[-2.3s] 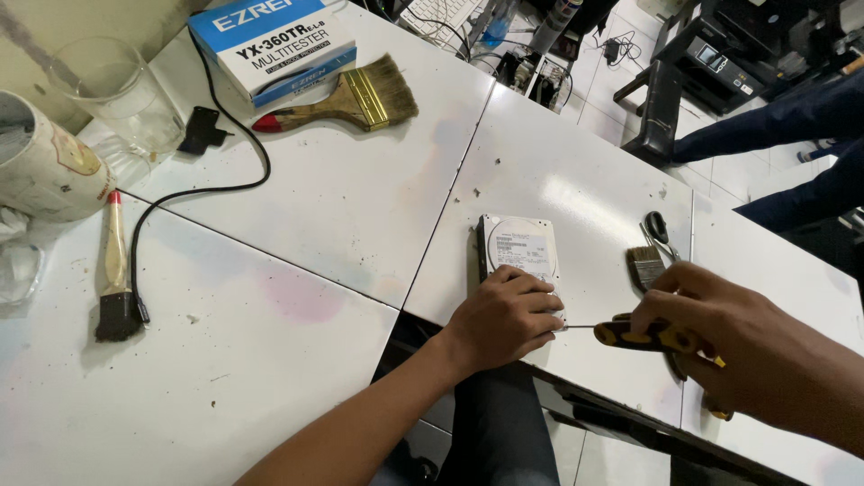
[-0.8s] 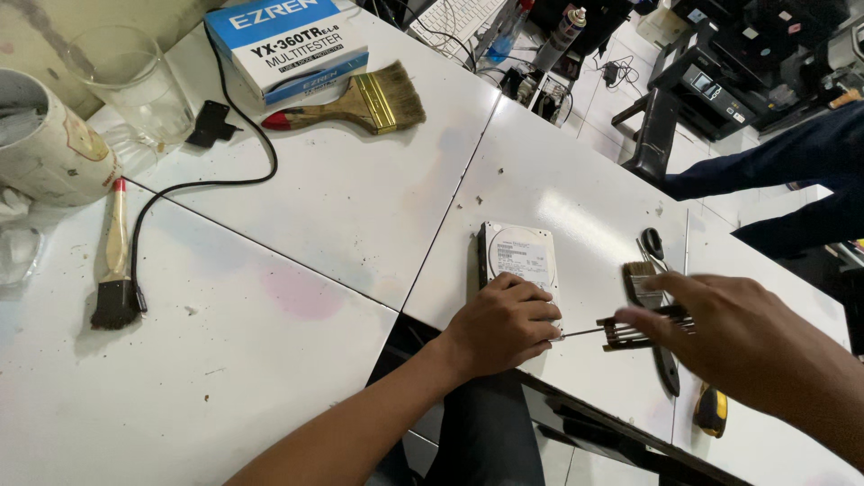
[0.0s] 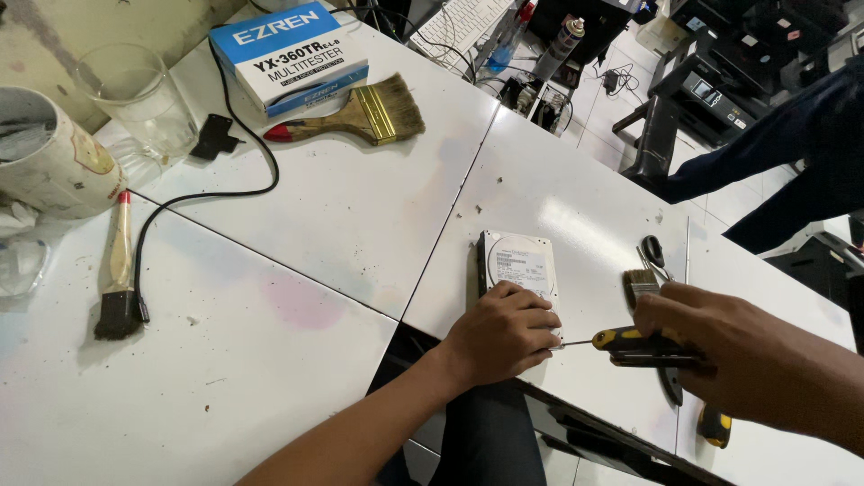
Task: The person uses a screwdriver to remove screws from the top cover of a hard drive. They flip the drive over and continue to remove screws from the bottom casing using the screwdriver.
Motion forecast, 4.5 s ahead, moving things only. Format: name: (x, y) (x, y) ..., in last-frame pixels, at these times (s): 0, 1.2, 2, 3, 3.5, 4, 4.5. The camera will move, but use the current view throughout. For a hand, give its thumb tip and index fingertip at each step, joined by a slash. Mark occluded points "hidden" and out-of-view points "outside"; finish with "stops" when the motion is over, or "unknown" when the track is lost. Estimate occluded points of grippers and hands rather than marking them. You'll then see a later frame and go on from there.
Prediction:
black and yellow folding screwdriver set: (651, 347) (656, 346) (638, 335) (642, 328) (651, 345) (647, 352) (648, 323)
right hand: (680, 368)/(641, 343) (679, 394)/(646, 334) (681, 370)/(633, 322) (648, 315)/(645, 307) (657, 361)/(658, 326) (632, 370)/(642, 331) (653, 311)/(662, 274)

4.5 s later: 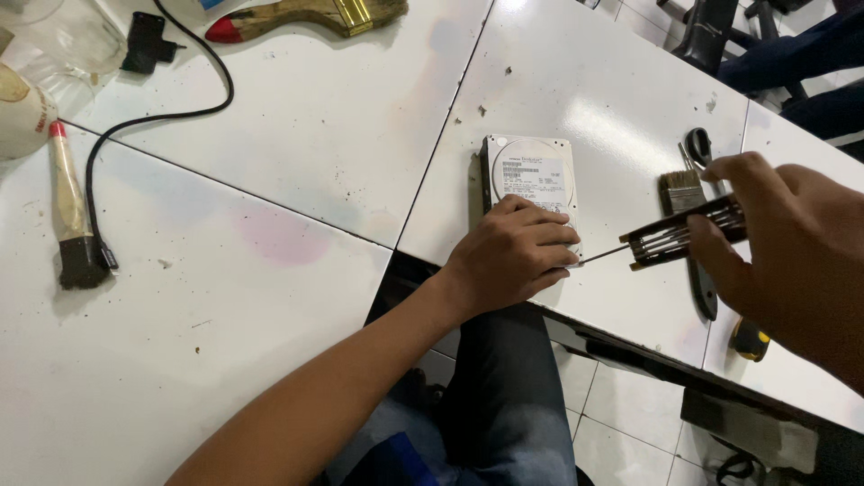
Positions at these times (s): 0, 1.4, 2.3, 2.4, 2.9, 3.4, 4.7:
black and yellow folding screwdriver set: (689, 234) (687, 240) (678, 253) (679, 244) (675, 257) (671, 246) (681, 284)
right hand: (696, 218)/(713, 171) (709, 273)/(691, 211) (685, 270)/(666, 250) (676, 258)/(675, 227) (650, 283)/(714, 241) (657, 218)/(681, 199) (685, 313)/(677, 283)

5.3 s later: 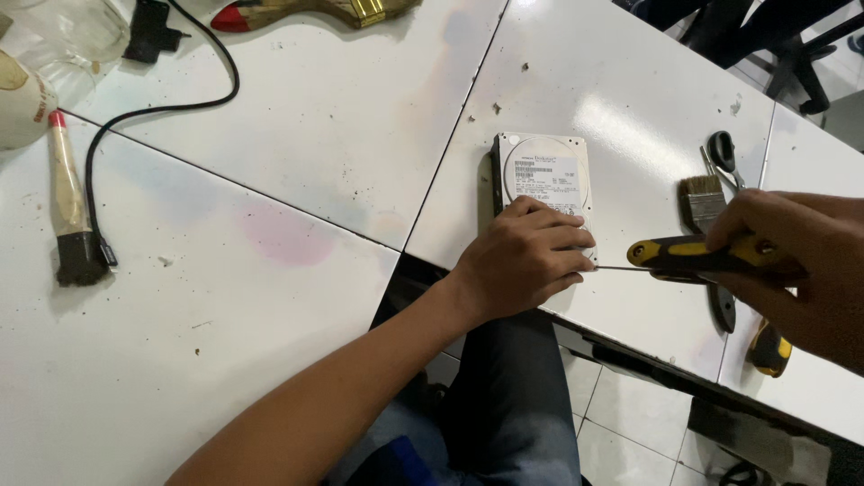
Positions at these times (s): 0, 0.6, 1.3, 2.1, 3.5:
black and yellow folding screwdriver set: (702, 258) (704, 239) (704, 252) (692, 262) (697, 234)
right hand: (712, 270)/(714, 250) (673, 243)/(758, 233) (709, 275)/(690, 240) (694, 285)/(691, 235) (695, 212)/(700, 197)

